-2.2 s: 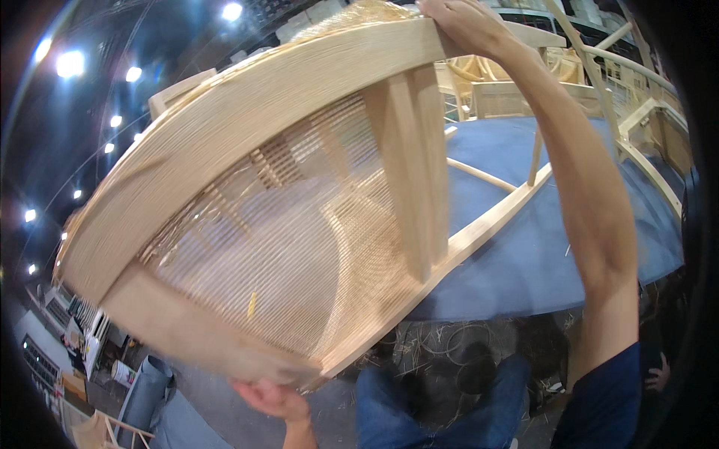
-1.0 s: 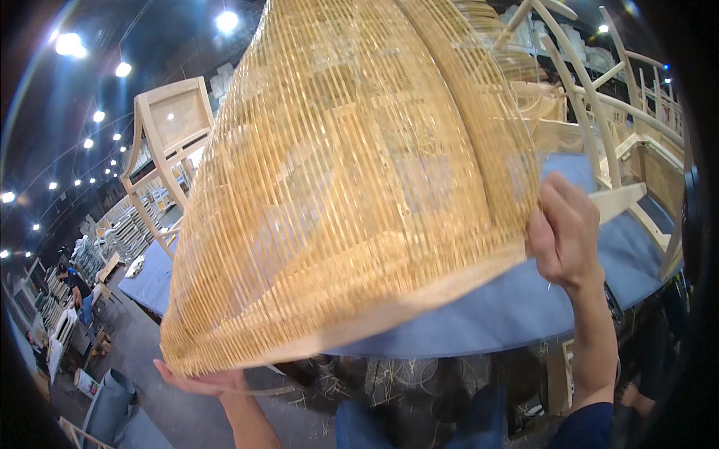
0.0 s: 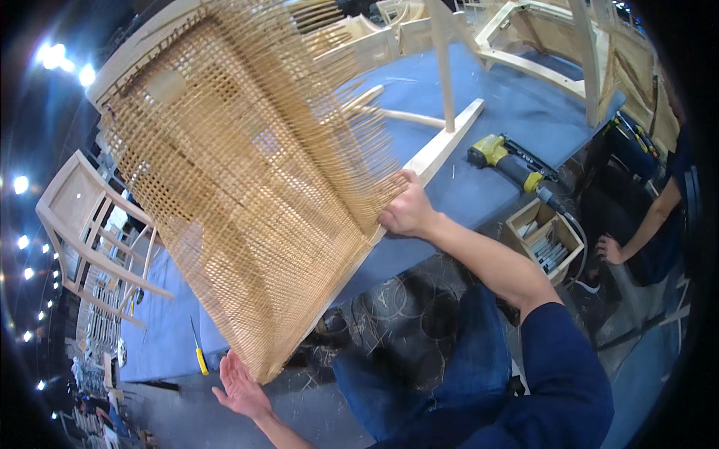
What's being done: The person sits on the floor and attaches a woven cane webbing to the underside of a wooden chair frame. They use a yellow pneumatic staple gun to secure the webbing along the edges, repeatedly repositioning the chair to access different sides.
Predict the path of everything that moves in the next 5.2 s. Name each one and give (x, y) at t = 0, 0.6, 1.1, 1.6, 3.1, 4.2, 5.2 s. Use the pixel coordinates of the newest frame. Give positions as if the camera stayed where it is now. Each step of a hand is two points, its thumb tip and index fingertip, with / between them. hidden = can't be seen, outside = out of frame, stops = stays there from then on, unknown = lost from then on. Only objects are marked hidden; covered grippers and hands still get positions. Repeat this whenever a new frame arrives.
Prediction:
wooden chair frame with woven cane webbing: (275, 180) (295, 202) (293, 203) (303, 217) (290, 178) (294, 169) (297, 157)
left hand: (212, 386)/(222, 357) (249, 364)/(257, 345) (246, 366)/(257, 350) (268, 378)/(260, 358) (338, 303)/(350, 282) (345, 293)/(357, 278) (337, 293)/(355, 277)
right hand: (373, 212)/(379, 201) (420, 196)/(415, 175) (523, 170)/(507, 159) (526, 179)/(512, 162) (366, 278)/(363, 285) stops

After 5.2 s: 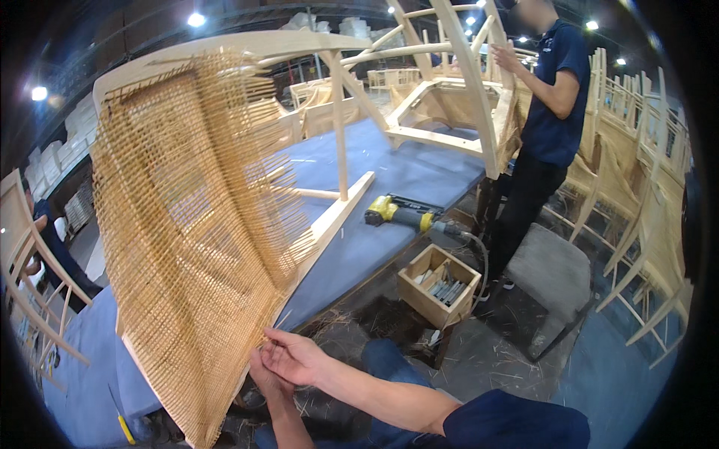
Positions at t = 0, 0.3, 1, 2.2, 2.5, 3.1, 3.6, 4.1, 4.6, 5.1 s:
wooden chair frame with woven cane webbing: (208, 219) (204, 214) (202, 204) (207, 203) (204, 203) (225, 274) (221, 279) (228, 280) (221, 273) (225, 278)
yellow pneumatic staple gun: (401, 214) (401, 214) (401, 214) (401, 214) (401, 214) (401, 214) (397, 208) (418, 243) (334, 306) (325, 300)
left hand: (248, 348)/(263, 334) (246, 348)/(258, 334) (256, 350)/(269, 344) (258, 333)/(259, 330) (257, 335)/(265, 330) (261, 332)/(254, 324) (263, 333)/(255, 325) (265, 329)/(257, 320) stops
right hand: (269, 327)/(268, 333) (259, 321)/(264, 334) (260, 325)/(266, 342) (258, 324)/(261, 339) (261, 324)/(262, 338) (298, 320)/(296, 318) (398, 214)/(395, 191) (408, 245)/(406, 230) (332, 319)/(322, 288) (321, 316)/(312, 288)

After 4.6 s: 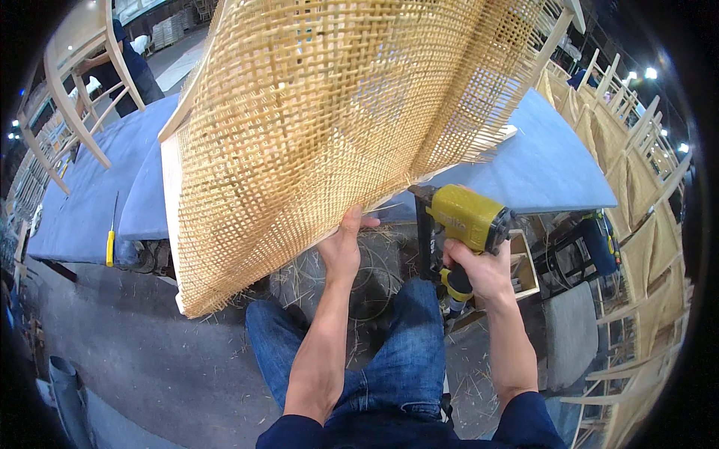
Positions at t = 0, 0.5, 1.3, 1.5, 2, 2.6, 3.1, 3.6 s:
yellow pneumatic staple gun: (457, 230) (452, 218) (448, 225) (444, 223) (447, 230) (440, 230) (434, 234) (427, 237)
right hand: (447, 242)/(453, 203) (436, 231)/(442, 196) (433, 236)/(441, 185) (430, 236)/(439, 184) (428, 243)/(443, 184) (425, 248)/(432, 181) (421, 252)/(424, 183) (415, 256)/(416, 185)

